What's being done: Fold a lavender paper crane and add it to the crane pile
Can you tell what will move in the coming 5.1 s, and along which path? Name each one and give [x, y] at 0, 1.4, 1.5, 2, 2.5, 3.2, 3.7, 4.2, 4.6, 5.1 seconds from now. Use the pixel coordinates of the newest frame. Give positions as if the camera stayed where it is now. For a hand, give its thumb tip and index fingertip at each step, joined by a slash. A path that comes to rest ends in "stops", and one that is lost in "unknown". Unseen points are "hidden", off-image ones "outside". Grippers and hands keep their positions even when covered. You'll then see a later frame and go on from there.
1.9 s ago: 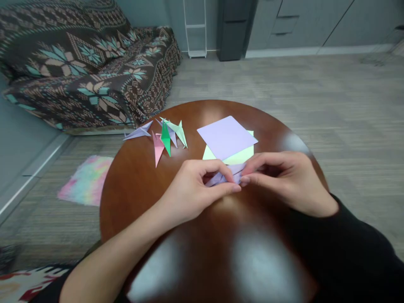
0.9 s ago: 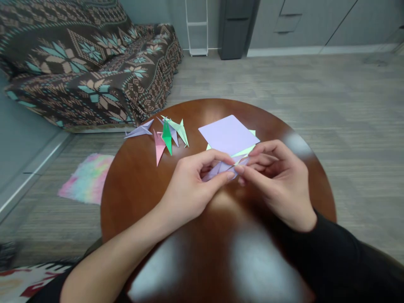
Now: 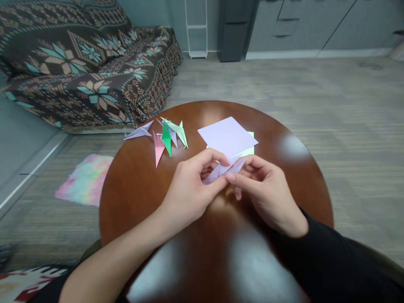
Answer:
partly folded lavender paper crane: [224, 171] [227, 173] [229, 172] [230, 170] [230, 171] [230, 172] [231, 166] [234, 165] [237, 176] [236, 185]
left hand: [234, 175]/[229, 169] [240, 181]/[227, 171] [238, 182]/[227, 172] [243, 180]/[232, 173] [245, 181]/[236, 175] [243, 179]/[237, 173] [242, 183]/[238, 152] [236, 167]/[238, 164] [240, 177]/[240, 169] [242, 178]/[241, 175]
right hand: [228, 179]/[238, 170] [240, 161]/[246, 171] [256, 149]/[257, 155] [234, 174]/[242, 176] [234, 174]/[249, 179] [240, 165]/[246, 174] [245, 158]/[259, 173] [248, 160]/[253, 148] [241, 172]/[244, 171] [244, 178]/[244, 181]

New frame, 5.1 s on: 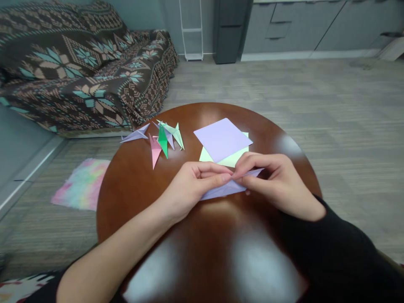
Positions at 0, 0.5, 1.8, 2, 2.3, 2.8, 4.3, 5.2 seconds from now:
partly folded lavender paper crane: [229, 185] [228, 192] [223, 189] [223, 193] [221, 197] [219, 197] [222, 191] [225, 190]
right hand: [237, 178]/[236, 181] [231, 180]/[237, 158] [234, 166]/[235, 171] [233, 169]/[235, 174] [233, 168]/[236, 175] [232, 173]/[235, 178] [231, 164]/[232, 173] [233, 165]/[241, 171]

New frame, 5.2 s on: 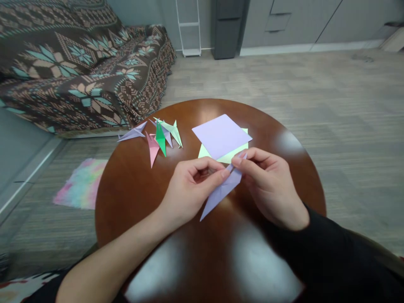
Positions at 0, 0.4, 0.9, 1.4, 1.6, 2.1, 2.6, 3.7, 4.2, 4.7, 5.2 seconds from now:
partly folded lavender paper crane: [223, 187] [226, 183] [225, 180] [228, 184] [228, 180] [229, 167] [219, 152] [215, 164] [216, 169] [217, 168] [213, 158]
left hand: [234, 173]/[229, 179] [234, 176]/[229, 178] [232, 170]/[220, 163] [238, 177]/[222, 171] [235, 176]/[219, 169] [215, 154]/[207, 151] [230, 172]/[234, 158] [231, 168]/[196, 128] [229, 175]/[203, 130] [236, 177]/[201, 128] [224, 162]/[202, 127]
right hand: [231, 161]/[239, 167] [233, 157]/[240, 165] [225, 168]/[226, 166] [232, 156]/[238, 164] [244, 145]/[243, 152] [236, 154]/[242, 157] [241, 150]/[246, 154] [224, 165]/[224, 167] [221, 170]/[224, 174] [224, 168]/[225, 174] [229, 162]/[234, 160]

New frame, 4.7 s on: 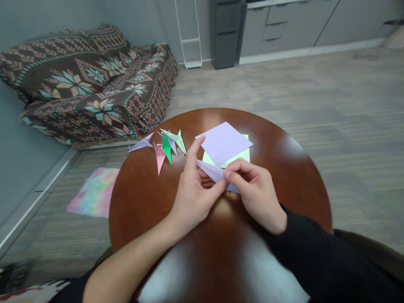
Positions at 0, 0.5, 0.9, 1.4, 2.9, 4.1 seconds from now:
partly folded lavender paper crane: [218, 174] [215, 165] [219, 159] [222, 163] [222, 165] [217, 166]
left hand: [235, 182]/[203, 139] [224, 168]/[204, 138] [223, 171]/[224, 168] [228, 173]/[225, 171] [231, 177]/[228, 174] [224, 174]/[218, 174]
right hand: [225, 174]/[226, 180] [229, 168]/[233, 166] [231, 171]/[231, 169] [230, 177]/[232, 176] [227, 181]/[233, 179] [220, 181]/[237, 177]

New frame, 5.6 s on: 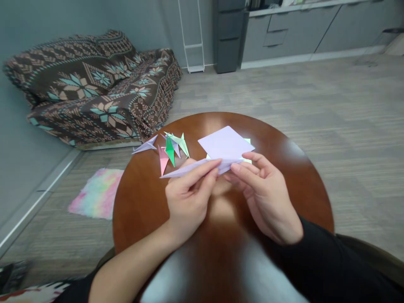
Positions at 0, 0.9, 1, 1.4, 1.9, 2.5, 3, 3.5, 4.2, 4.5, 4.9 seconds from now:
partly folded lavender paper crane: [212, 165] [215, 165] [215, 165] [211, 163] [216, 167] [211, 167] [217, 161] [209, 160] stops
left hand: [217, 173]/[222, 161] [220, 175]/[222, 159] [220, 174]/[222, 159] [216, 171]/[216, 157] [220, 174]/[224, 165] [221, 173]/[205, 145] [227, 173]/[224, 176] [225, 171]/[220, 176] [229, 173]/[225, 177] [231, 172]/[227, 181] [231, 173]/[227, 181]
right hand: [231, 166]/[241, 158] [229, 165]/[232, 173] [230, 164]/[234, 174] [240, 158]/[241, 166] [235, 162]/[242, 178] [220, 182]/[224, 182] [221, 176]/[223, 186] [223, 176]/[225, 183] [225, 174]/[225, 181] [224, 176]/[225, 183] [225, 179]/[227, 185]

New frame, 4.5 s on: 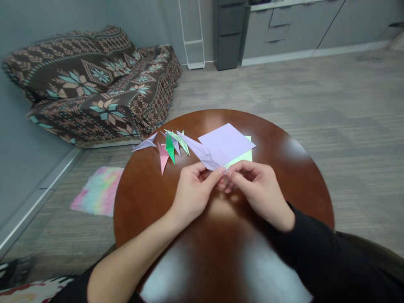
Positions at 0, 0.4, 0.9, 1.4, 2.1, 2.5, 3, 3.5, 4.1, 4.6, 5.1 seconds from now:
partly folded lavender paper crane: [206, 156] [208, 156] [208, 156] [213, 155] [222, 161] [221, 161] [223, 161] [214, 158] [222, 156] [223, 161] [219, 162]
left hand: [231, 169]/[227, 178] [231, 170]/[227, 178] [230, 171]/[225, 178] [227, 169]/[225, 171] [224, 167]/[223, 176] [227, 172]/[221, 174] [230, 171]/[224, 179] [216, 162]/[210, 171] [220, 160]/[223, 155] [224, 166]/[220, 165] [226, 168]/[219, 161]
right hand: [224, 172]/[225, 179] [225, 176]/[227, 182] [224, 173]/[227, 178] [220, 176]/[225, 179] [223, 173]/[227, 179] [220, 175]/[225, 182] [219, 176]/[227, 183] [224, 173]/[228, 179] [229, 165]/[234, 169] [225, 174]/[233, 184] [229, 170]/[232, 157]

